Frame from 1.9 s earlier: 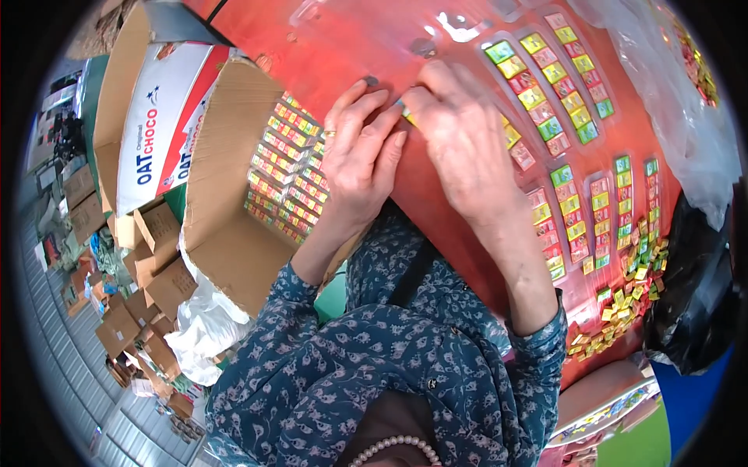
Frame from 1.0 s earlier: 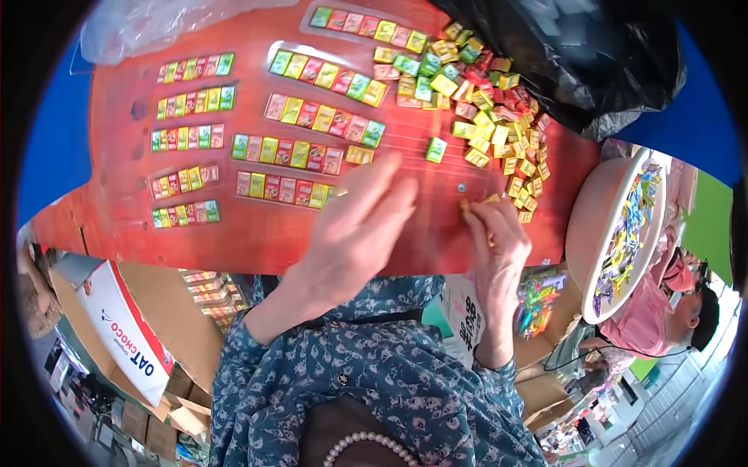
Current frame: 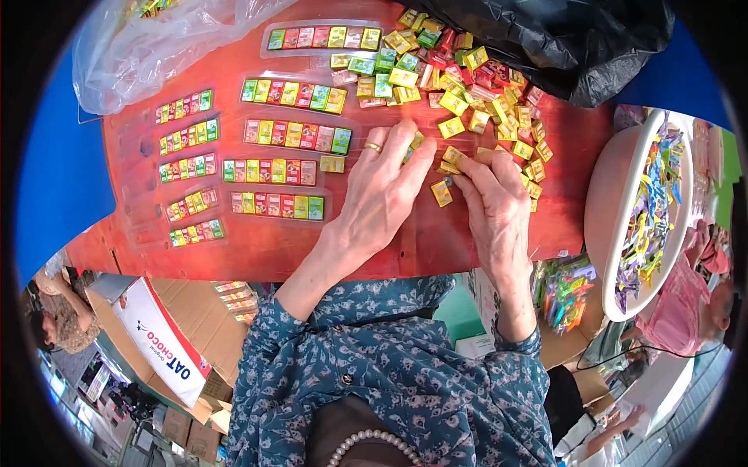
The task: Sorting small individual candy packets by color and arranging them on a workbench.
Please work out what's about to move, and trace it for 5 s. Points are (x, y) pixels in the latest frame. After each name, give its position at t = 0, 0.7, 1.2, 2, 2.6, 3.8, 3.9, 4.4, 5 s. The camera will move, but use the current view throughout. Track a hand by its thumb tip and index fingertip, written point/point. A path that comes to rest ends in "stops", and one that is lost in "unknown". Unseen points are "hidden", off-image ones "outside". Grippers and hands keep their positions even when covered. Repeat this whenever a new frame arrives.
left hand: (416, 165)/(433, 139) (413, 182)/(427, 150) (430, 181)/(435, 154) (424, 182)/(430, 147) (411, 193)/(418, 151) (427, 189)/(432, 143) (422, 193)/(429, 143) (394, 220)/(392, 171) (414, 195)/(423, 145)
right hand: (459, 181)/(461, 161) (457, 165)/(459, 148) (475, 126)/(481, 106) (500, 76)/(510, 63) (430, 185)/(433, 176) (462, 170)/(472, 156) (464, 172)/(474, 158) (413, 189)/(421, 173) (457, 177)/(466, 167)

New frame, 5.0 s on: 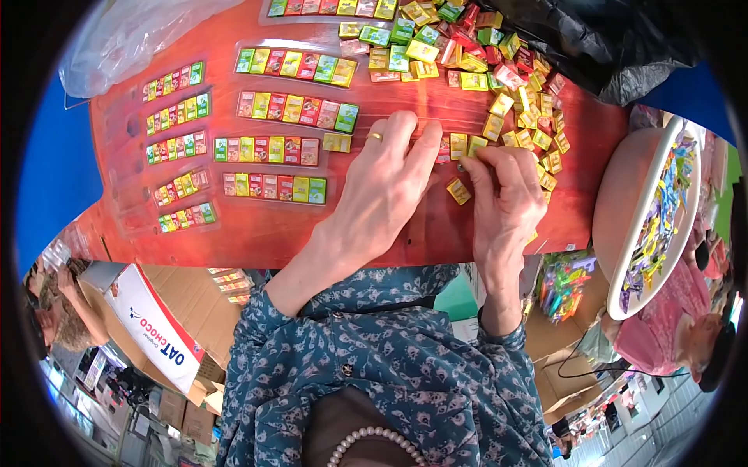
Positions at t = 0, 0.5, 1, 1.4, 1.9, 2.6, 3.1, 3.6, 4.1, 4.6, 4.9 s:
row of yellow and red candy packets: (446, 147) (454, 153) (440, 151) (441, 154) (448, 152) hidden hidden hidden (130, 98) stops
left hand: (422, 178)/(438, 125) (431, 162)/(447, 138) (416, 164)/(431, 142) (418, 164)/(429, 148) (417, 161)/(428, 147) (437, 164)/(439, 146) (396, 162)/(384, 142) (141, 140)/(134, 126) (136, 105)/(132, 93) (120, 112)/(116, 103) (121, 113)/(121, 108)
right hand: (471, 161)/(482, 152) (466, 170)/(476, 142) (527, 87)/(533, 62) (514, 121)/(518, 79) (459, 174)/(453, 128) (470, 166)/(460, 134) (430, 149)/(409, 113) (152, 114)/(136, 116) (139, 92)/(133, 89) (143, 88)/(132, 83) (141, 85)/(136, 85)

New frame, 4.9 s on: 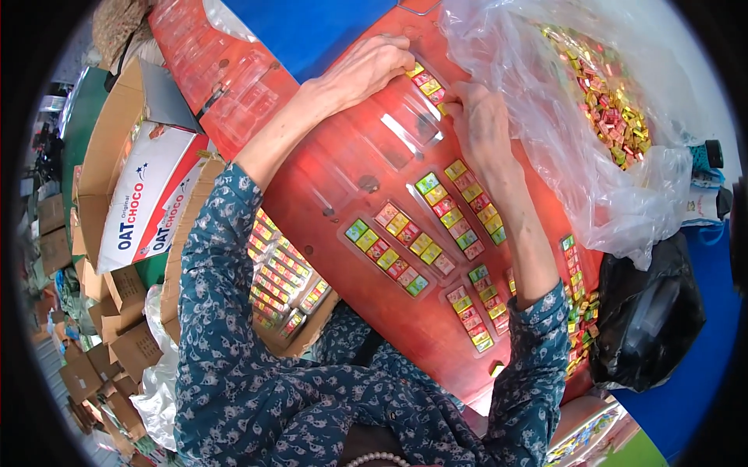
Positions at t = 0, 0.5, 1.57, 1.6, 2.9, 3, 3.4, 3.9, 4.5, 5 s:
row of yellow and red candy packets: (429, 88) (440, 98) (423, 96) (423, 96) (409, 85) (410, 86) (410, 86) (430, 102) (407, 89) (408, 87)
left hand: (405, 72)/(408, 67) (416, 76)/(421, 71) (463, 364)/(465, 355) (465, 365)/(466, 356) (381, 63)/(386, 51) (382, 64)/(384, 50) (381, 61)/(377, 53) (407, 90)/(412, 84) (395, 91)/(393, 83) (396, 89)/(392, 79)
right hand: (454, 100)/(452, 93) (531, 194)/(534, 184) (498, 369)/(510, 362) (500, 368)/(512, 363) (444, 106)/(445, 99) (446, 106)/(448, 99) (447, 102)/(448, 96) (439, 105)/(435, 102) (547, 302)/(539, 294) (563, 320)/(571, 314)

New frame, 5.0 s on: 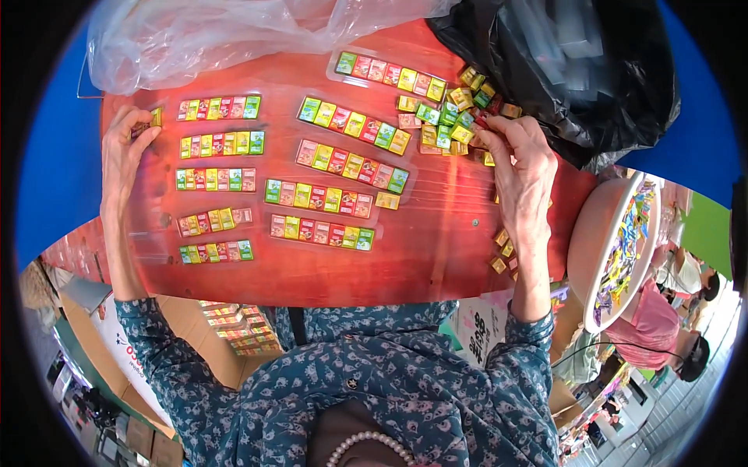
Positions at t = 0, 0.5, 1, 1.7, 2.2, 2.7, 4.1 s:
green candy packet: (477, 114) (457, 96) (464, 105) (165, 101) hidden hidden (163, 107)
left hand: (152, 127)/(145, 124) (152, 129)/(144, 126) (157, 131)/(150, 126) (156, 129)/(149, 110) (150, 129)/(144, 110) (151, 127)/(148, 111) (418, 245)/(428, 227)
right hand: (486, 136)/(489, 123) (459, 135)/(460, 111) (467, 125)/(470, 106) (168, 100)/(160, 96) (161, 111)/(152, 103) (153, 111)/(161, 107) (467, 205)/(467, 178)

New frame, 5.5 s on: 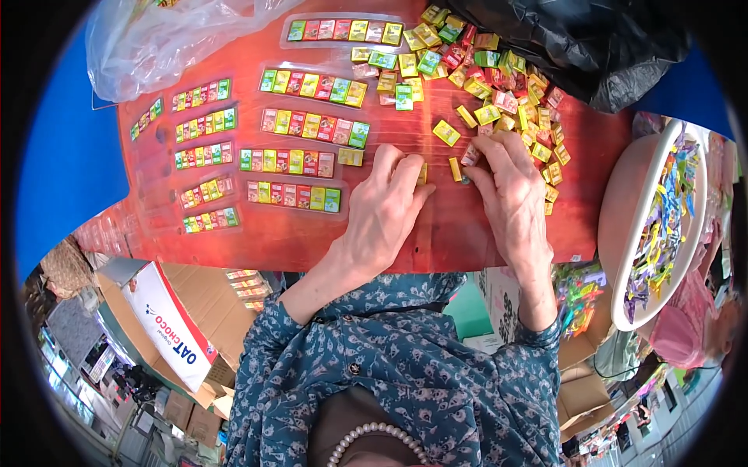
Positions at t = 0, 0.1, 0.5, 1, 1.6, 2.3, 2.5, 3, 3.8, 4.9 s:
pink candy packet: (471, 154) (474, 157) (435, 177) stops
yellow candy packet: (455, 169) (455, 169) (455, 169) (455, 169) (462, 171) (470, 174) (472, 175) (465, 162) (463, 165) (460, 167)
left hand: (425, 187)/(420, 158) (425, 190)/(421, 162) (423, 195)/(417, 165) (433, 191)/(427, 165) (424, 193)/(419, 177) (427, 197)/(428, 165) (429, 200)/(430, 164) (427, 199)/(429, 164) (428, 195)/(431, 161) (431, 199)/(433, 159)
right hand: (475, 169)/(477, 141) (478, 171)/(481, 148) (451, 190)/(439, 157) (503, 90)/(501, 76) (430, 177)/(442, 165) (467, 182)/(470, 160) (471, 183)/(474, 164) (468, 174)/(472, 155) (469, 183)/(468, 165) (512, 138)/(520, 110)

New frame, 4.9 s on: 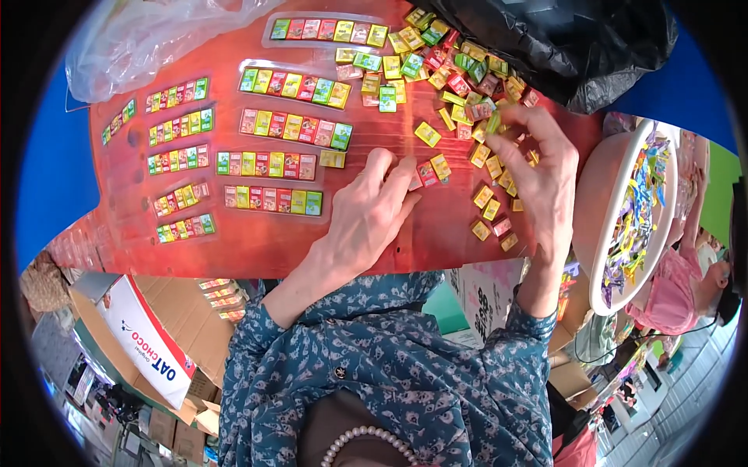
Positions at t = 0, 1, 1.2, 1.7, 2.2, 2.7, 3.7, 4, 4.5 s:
yellow candy packet: (441, 167) (439, 173) (438, 180) stops
green candy packet: (388, 99) (388, 99) (388, 99) (388, 99) (400, 105) (452, 178) (453, 184) stops
yellow-green candy packet: (494, 123) (458, 170) (451, 178) (464, 165) hidden hidden (470, 166) (472, 180) (467, 186)
left hand: (411, 199)/(415, 159) (417, 195)/(419, 165) (412, 198)/(415, 170) (409, 200)/(414, 171) (416, 195)/(419, 173) (416, 198)/(418, 171) (407, 208)/(412, 165) (399, 210)/(409, 162) (396, 207)/(406, 163)
right hand: (493, 139)/(501, 112) (460, 185)/(446, 161) (463, 186)/(447, 162) (467, 179)/(463, 146) (416, 123)/(411, 100) (464, 184)/(448, 160) (477, 183)/(472, 154) (478, 194)/(473, 161) (469, 205)/(463, 168)

